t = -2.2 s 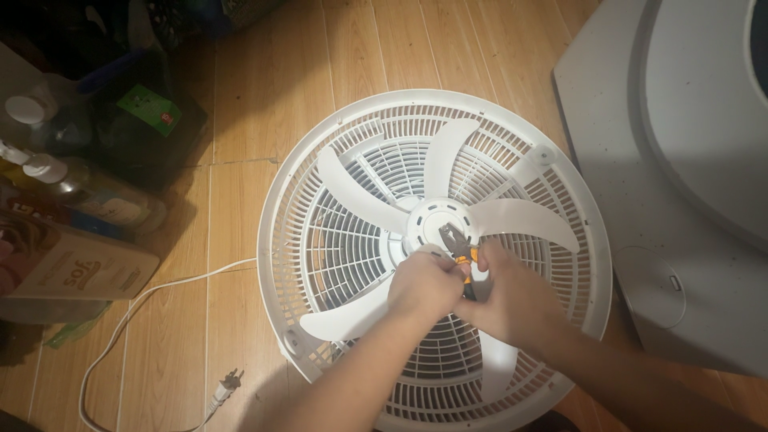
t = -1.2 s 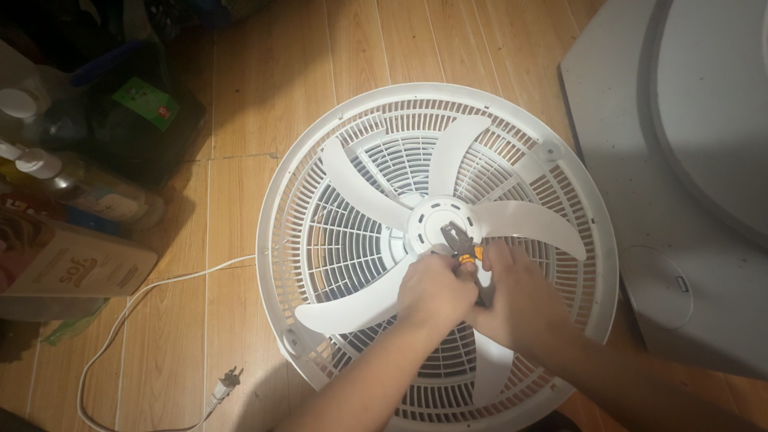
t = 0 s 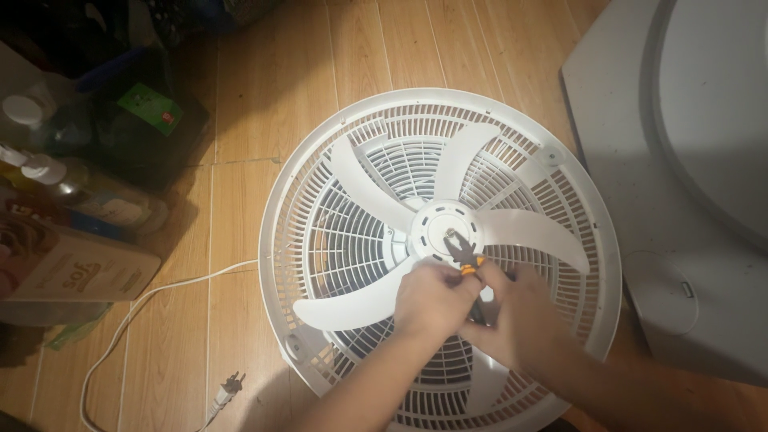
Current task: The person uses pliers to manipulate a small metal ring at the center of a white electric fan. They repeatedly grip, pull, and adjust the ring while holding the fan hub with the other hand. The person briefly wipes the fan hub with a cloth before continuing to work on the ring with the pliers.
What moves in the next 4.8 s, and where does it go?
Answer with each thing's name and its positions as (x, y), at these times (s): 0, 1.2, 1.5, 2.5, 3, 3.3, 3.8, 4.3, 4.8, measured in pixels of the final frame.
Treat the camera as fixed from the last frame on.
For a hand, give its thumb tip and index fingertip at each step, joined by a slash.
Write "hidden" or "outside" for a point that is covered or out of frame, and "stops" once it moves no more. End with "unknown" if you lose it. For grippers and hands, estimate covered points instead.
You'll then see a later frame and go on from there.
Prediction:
left hand: (475, 280)/(460, 283) (444, 242)/(440, 240) (446, 242)/(446, 235) (450, 245)/(428, 231) (447, 237)/(428, 227) (441, 240)/(424, 232) (440, 237)/(428, 236) stops
right hand: (462, 327)/(478, 265) (464, 316)/(489, 287) (466, 318)/(489, 286) (472, 313)/(491, 293) (486, 316)/(504, 294) (495, 312)/(504, 287) (492, 302)/(499, 274) (492, 296)/(494, 263) (492, 292)/(494, 251)

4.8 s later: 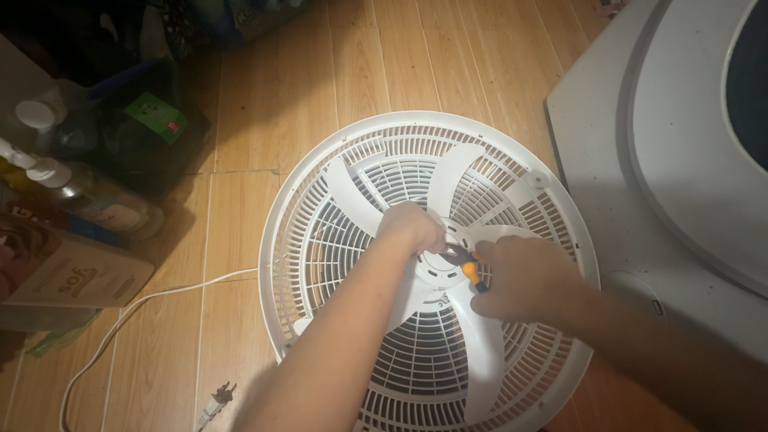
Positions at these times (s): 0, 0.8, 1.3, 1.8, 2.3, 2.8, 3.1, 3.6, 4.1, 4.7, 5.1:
orange and black pliers: (469, 264) (470, 259) (469, 260) (469, 257) (466, 256) (466, 254) stops
left hand: (436, 251)/(423, 248) (407, 272)/(398, 269) (393, 292)/(410, 252) (408, 257)/(394, 229) (436, 240)/(433, 242) (438, 245)/(433, 249) (437, 244)/(436, 243) (438, 248)/(437, 247) (436, 244)/(434, 243) (384, 263)/(373, 254) (459, 285)/(445, 264)
right hand: (481, 301)/(484, 263) (481, 298)/(485, 255) (485, 297)/(488, 259) (483, 295)/(486, 261) (486, 287)/(493, 262) (496, 281)/(487, 247) (491, 282)/(490, 249) (490, 283)/(486, 245) (492, 283)/(482, 242) (485, 267)/(495, 254) (504, 259)/(505, 245)

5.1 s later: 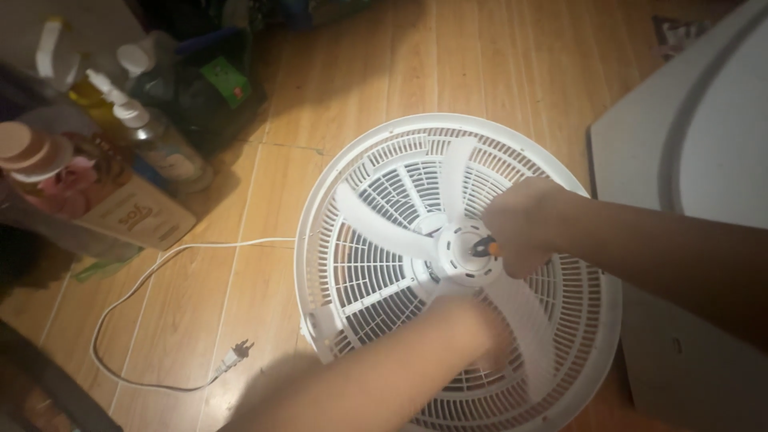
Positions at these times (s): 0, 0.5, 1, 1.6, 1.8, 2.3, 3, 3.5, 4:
orange and black pliers: (490, 247) (482, 249) (550, 253) (583, 388) (623, 414) (553, 387) hidden hidden hidden
white five-blade fan rotor: (468, 252) (463, 251) (463, 260) (460, 263) (467, 269) (441, 245) hidden hidden hidden
left hand: (470, 282)/(458, 262) (419, 278)/(416, 261) (464, 317)/(440, 315) (452, 247)/(454, 241) (460, 248)/(465, 235) (506, 240)/(504, 247) unknown
right hand: (523, 261)/(525, 249) (515, 258)/(518, 244) (562, 276)/(553, 247) (587, 422)/(590, 408) (594, 416)/(604, 415) (553, 394)/(560, 368) unknown

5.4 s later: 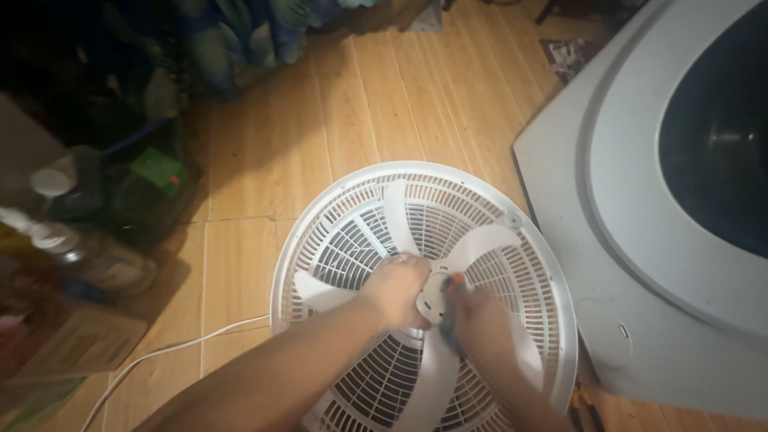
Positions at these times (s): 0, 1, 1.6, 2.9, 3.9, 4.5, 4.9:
orange and black pliers: (581, 402) (581, 402) hidden hidden hidden (549, 406) (557, 396)
blue and orange cloth: (452, 300) (435, 274) (432, 277) (471, 298) (430, 275) (432, 287) (363, 252)
left hand: (425, 327)/(420, 277) (429, 323)/(422, 280) (424, 329)/(428, 265) (389, 238)/(387, 250) (451, 289)/(443, 264) (428, 307)/(414, 288) (351, 274)/(338, 236)
right hand: (451, 297)/(451, 299) (439, 280)/(436, 277) (447, 289)/(439, 275) (495, 288)/(490, 280) (505, 300)/(484, 272) (538, 411)/(549, 424) (571, 406)/(566, 415)

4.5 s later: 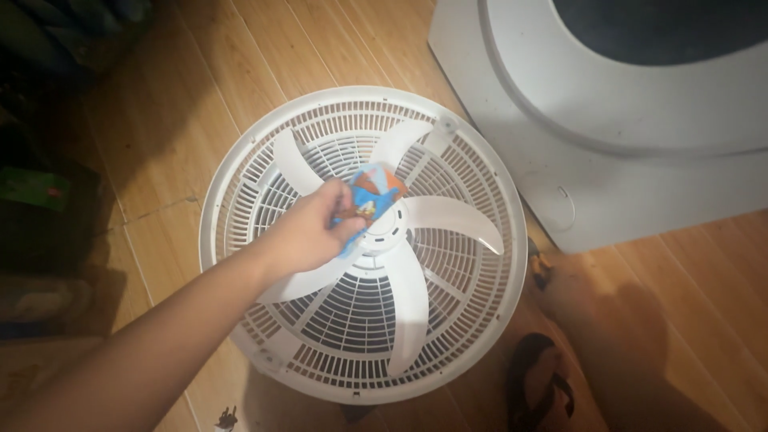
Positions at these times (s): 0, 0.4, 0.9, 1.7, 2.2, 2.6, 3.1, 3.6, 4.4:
orange and black pliers: (538, 266) (539, 255) (510, 147) (446, 161) (429, 175) (383, 162) (372, 182) (369, 179) (366, 175)
blue and orange cloth: (371, 203) (287, 197) (185, 264) (172, 276) stops
small metal ring: hidden hidden hidden (337, 227) (364, 212) (372, 208) (373, 207) (373, 207) (369, 202)
left hand: (364, 222)/(345, 210) (274, 222)/(245, 191) (169, 270)/(132, 250) (345, 235)/(362, 217) (372, 217)/(351, 179) (375, 217)/(345, 178) (374, 216)/(317, 182) (365, 210)/(328, 182) (371, 211)/(336, 182)
right hand: (528, 274)/(542, 281) (552, 258)/(550, 268) (507, 180)/(497, 182) (453, 153)/(441, 193) (426, 191)/(431, 206) (389, 190)/(374, 183) (383, 211)/(373, 197) (384, 213)/(372, 196) (381, 201)/(365, 192)

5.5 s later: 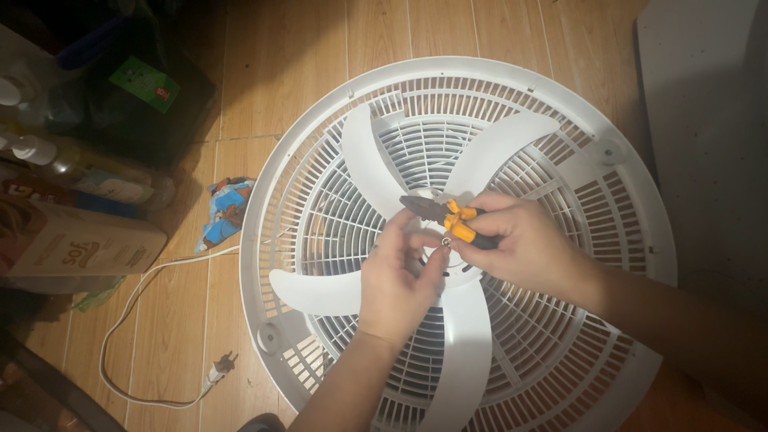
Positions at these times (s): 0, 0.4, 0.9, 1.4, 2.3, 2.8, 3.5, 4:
orange and black pliers: (457, 221) (458, 218) (457, 220) (490, 189) (487, 233) (475, 233) (457, 247) (493, 249)
small metal ring: (446, 241) (448, 240) (447, 241) (449, 242) (448, 240) (444, 239) (448, 246) (452, 256)
left hand: (441, 256)/(417, 207) (446, 255)/(418, 202) (443, 253)/(417, 201) (437, 253)/(415, 199) (439, 251)/(412, 196) (438, 250)/(409, 196) (433, 244)/(409, 198) (440, 254)/(441, 206)
right hand: (461, 249)/(449, 231) (462, 250)/(451, 234) (462, 249)/(446, 233) (477, 229)/(481, 218) (512, 263)/(509, 236) (515, 246)/(496, 230) (490, 253)/(489, 241) (459, 240)/(474, 253)

